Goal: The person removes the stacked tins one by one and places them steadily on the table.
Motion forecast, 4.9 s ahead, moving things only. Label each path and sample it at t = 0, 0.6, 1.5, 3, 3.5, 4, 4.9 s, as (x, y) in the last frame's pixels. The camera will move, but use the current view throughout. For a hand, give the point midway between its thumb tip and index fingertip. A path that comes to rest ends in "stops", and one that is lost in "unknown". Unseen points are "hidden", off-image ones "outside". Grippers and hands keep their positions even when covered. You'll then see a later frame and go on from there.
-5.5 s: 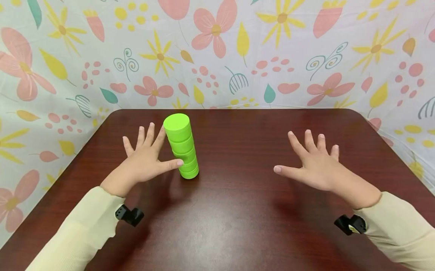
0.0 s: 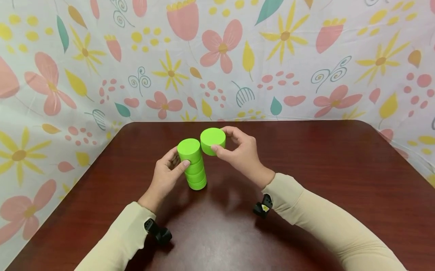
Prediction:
round green tin: (213, 141) (220, 164) (225, 177) (229, 180) stops
left hand: (194, 153) (195, 152) (194, 153) (194, 153) (196, 153) (195, 155) (196, 162)
right hand: (222, 140) (228, 163) (233, 176) (238, 181) (235, 171) (221, 158) (200, 150)

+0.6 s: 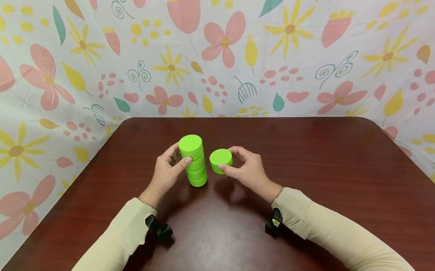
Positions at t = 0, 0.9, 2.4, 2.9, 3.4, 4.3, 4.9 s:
round green tin: (222, 161) (227, 175) (230, 178) stops
left hand: (196, 149) (195, 150) (195, 150) (197, 150) (196, 152) (197, 159) (197, 160)
right hand: (230, 161) (234, 174) (239, 178) (237, 169) (223, 156) (201, 147) (200, 147)

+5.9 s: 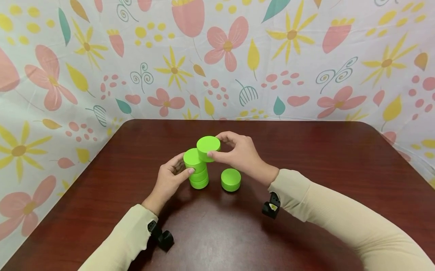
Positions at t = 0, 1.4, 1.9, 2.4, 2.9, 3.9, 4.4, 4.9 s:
round green tin: (209, 148) (248, 164) (251, 171) (252, 177) (253, 180) (254, 181) (246, 187) (246, 187)
right hand: (218, 148) (258, 165) (261, 172) (262, 178) (262, 180) (265, 178) (250, 159) (214, 157)

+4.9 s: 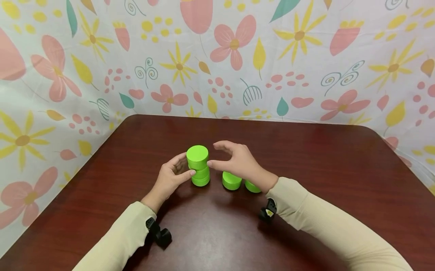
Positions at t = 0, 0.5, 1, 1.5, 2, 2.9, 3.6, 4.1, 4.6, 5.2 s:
round green tin: (198, 157) (198, 157) (198, 158) (198, 158) (200, 156) (223, 157) (243, 161) (262, 165) (275, 171) (282, 174)
right hand: (218, 155) (208, 157) (207, 156) (207, 158) (209, 156) (232, 158) (252, 161) (271, 165) (285, 170) (290, 174)

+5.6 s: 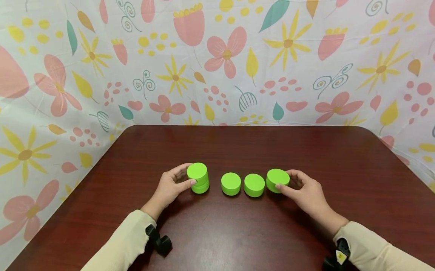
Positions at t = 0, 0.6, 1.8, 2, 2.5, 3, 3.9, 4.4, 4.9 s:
round green tin: (198, 174) (198, 174) (198, 174) (198, 174) (198, 174) (197, 173) (199, 168) (211, 163) (230, 159)
right hand: (286, 181) (285, 185) (272, 161) (248, 163) (213, 168) (205, 173) (207, 168) (220, 163) (239, 158)

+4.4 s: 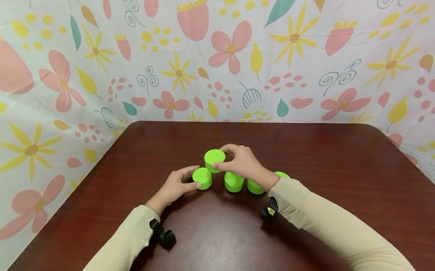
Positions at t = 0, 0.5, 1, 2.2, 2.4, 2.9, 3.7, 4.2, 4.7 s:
round green tin: (215, 160) (233, 157) (250, 155) (294, 164) (300, 167) (304, 174) (304, 181) (303, 184) (304, 184)
right hand: (224, 160) (242, 156) (259, 155) (304, 164) (309, 167) (312, 175) (313, 180) (312, 183) (313, 184)

